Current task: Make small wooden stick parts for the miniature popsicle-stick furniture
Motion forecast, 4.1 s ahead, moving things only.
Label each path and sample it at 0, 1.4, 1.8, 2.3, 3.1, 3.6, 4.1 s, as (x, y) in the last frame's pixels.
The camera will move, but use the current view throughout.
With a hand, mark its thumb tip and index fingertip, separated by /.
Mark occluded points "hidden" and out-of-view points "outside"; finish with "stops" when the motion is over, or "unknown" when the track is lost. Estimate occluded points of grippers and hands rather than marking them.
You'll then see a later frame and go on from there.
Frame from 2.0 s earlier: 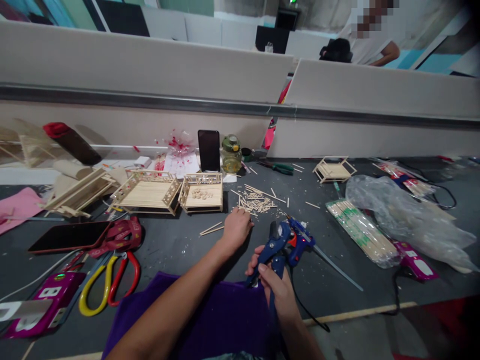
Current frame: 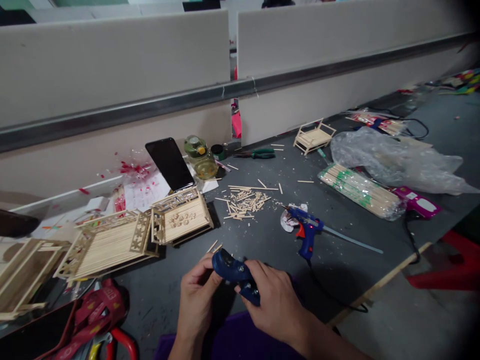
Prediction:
blue hand cutter: (235, 271) (246, 255) (237, 268) stops
short wooden stick: (211, 266) (220, 246) (209, 267) (227, 266) (224, 262) (226, 263) hidden
left hand: (224, 270)/(225, 267) (220, 249)/(223, 254) (220, 260)/(225, 266) (225, 267)/(228, 274) (224, 267)/(228, 272) (223, 267)/(228, 269) (225, 268)/(228, 275)
right hand: (246, 289)/(242, 275) (249, 274)/(246, 268) (252, 282)/(242, 259) (249, 286)/(243, 266) (247, 287)/(242, 265) (246, 287)/(242, 268) (246, 287)/(244, 272)

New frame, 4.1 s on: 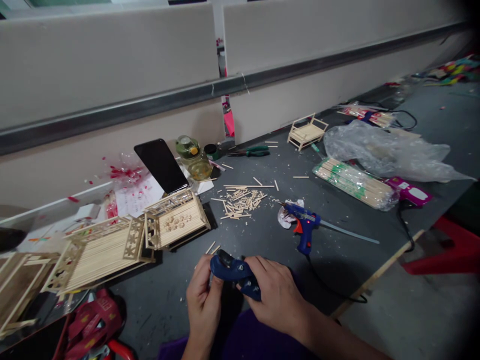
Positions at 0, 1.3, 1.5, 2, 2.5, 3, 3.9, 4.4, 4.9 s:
blue hand cutter: (234, 271) (263, 261) (263, 262) (264, 263) (262, 264) (264, 264) (242, 273) (236, 274) (234, 274)
short wooden stick: hidden (218, 257) (222, 258) (226, 260) (227, 262) hidden hidden hidden hidden
short wooden stick: hidden hidden hidden hidden hidden hidden (216, 269) (226, 266) (225, 267)
left hand: (223, 270)/(226, 276) (215, 258)/(220, 261) (221, 259)/(226, 260) (222, 265)/(228, 261) (223, 265)/(224, 267) (231, 262)/(232, 264) (222, 270)/(222, 266) (224, 273)/(223, 268) (225, 277)/(222, 270)
right hand: (246, 287)/(244, 273) (254, 273)/(248, 266) (255, 273)/(249, 266) (254, 275)/(248, 267) (255, 277)/(249, 269) (255, 279)/(249, 270) (260, 291)/(250, 269) (256, 291)/(245, 268) (255, 294)/(244, 270)

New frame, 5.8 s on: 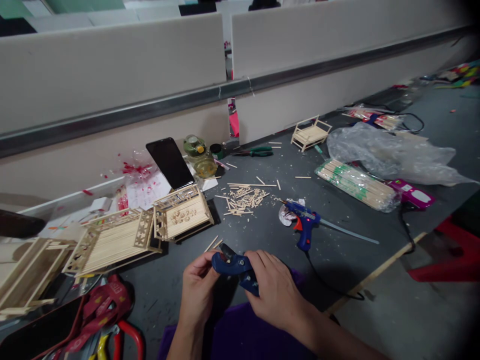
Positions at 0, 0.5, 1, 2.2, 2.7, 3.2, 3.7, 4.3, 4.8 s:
blue hand cutter: (235, 266) (236, 265) (236, 265) (235, 269) (236, 268) (238, 265) (265, 250) (269, 253) (276, 250)
short wooden stick: (226, 258) (227, 257) (227, 257) (223, 261) (225, 258) (219, 255) (215, 254) hidden hidden
left hand: (224, 265)/(222, 259) (225, 263)/(224, 260) (225, 263)/(223, 258) (224, 264)/(215, 259) (226, 261)/(218, 262) (228, 261)/(223, 259) (217, 254)/(219, 255) (232, 250)/(231, 253) (215, 249)/(218, 252)
right hand: (252, 286)/(242, 263) (251, 283)/(243, 264) (251, 283)/(244, 263) (251, 288)/(242, 265) (249, 284)/(243, 264) (246, 280)/(246, 269) (253, 262)/(254, 257) (258, 270)/(255, 261) (263, 269)/(261, 257)

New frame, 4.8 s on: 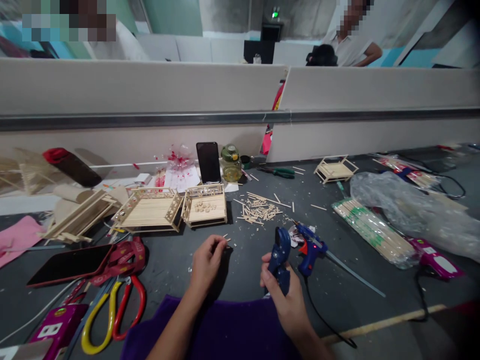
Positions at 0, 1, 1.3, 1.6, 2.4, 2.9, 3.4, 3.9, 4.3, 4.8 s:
blue hand cutter: (280, 259) (237, 260) (236, 262) (235, 265) (244, 258) (260, 240) (242, 253) (241, 259) stops
short wooden stick: (223, 238) (221, 246) (230, 251) (219, 251) (233, 235) (232, 237) (223, 245) stops
left hand: (226, 242)/(227, 246) (229, 251)/(227, 246) (229, 253)/(225, 249) (228, 255)/(224, 251) (240, 244)/(228, 229) (233, 235)/(222, 227) (233, 246)/(223, 232) (231, 251)/(225, 235) (232, 251)/(225, 237) (233, 254)/(226, 241)
right hand: (265, 271)/(265, 262) (246, 277)/(243, 259) (245, 280)/(243, 259) (244, 285)/(241, 264) (245, 270)/(247, 267) (251, 255)/(249, 248) (250, 267)/(251, 249) (248, 272)/(247, 254) (248, 273)/(247, 255) (243, 275)/(246, 269)

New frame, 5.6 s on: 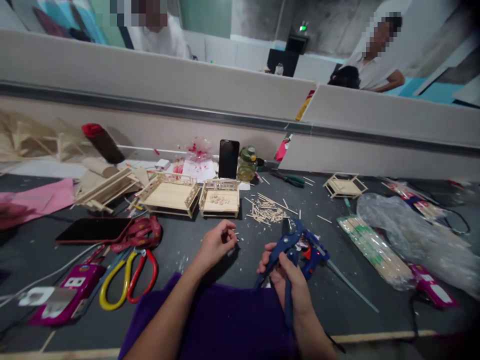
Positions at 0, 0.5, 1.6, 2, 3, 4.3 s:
blue hand cutter: (283, 250) (273, 265) (275, 277) (276, 272) (278, 273) (286, 274)
left hand: (237, 240)/(237, 231) (230, 244)/(238, 233) (225, 245)/(221, 234) unknown
right hand: (281, 253)/(269, 249) (268, 266)/(260, 261) (270, 276)/(263, 265) (269, 276)/(261, 265) (272, 275)/(264, 265) (283, 279)/(274, 268)

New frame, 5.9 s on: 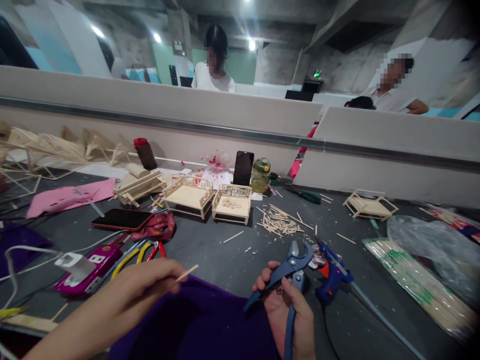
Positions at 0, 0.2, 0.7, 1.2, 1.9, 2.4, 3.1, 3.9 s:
blue hand cutter: (290, 270) (294, 258) (264, 251) (260, 256) (256, 257) (255, 259) (257, 257) (260, 258)
short wooden stick: (187, 273) (252, 233) (253, 231) (250, 236) (259, 242) (257, 239) hidden hidden
left hand: (171, 293)/(175, 291) (251, 242)/(251, 247) (253, 234)/(257, 236) (251, 238)/(253, 238) (256, 244)/(254, 251) (253, 238)/(251, 249) stops
right hand: (285, 276)/(275, 266) (284, 265)/(275, 255) (268, 269)/(269, 248) (269, 277)/(269, 249) (265, 277)/(267, 249) (261, 276)/(259, 256) (265, 278)/(265, 258) (261, 273)/(264, 269)

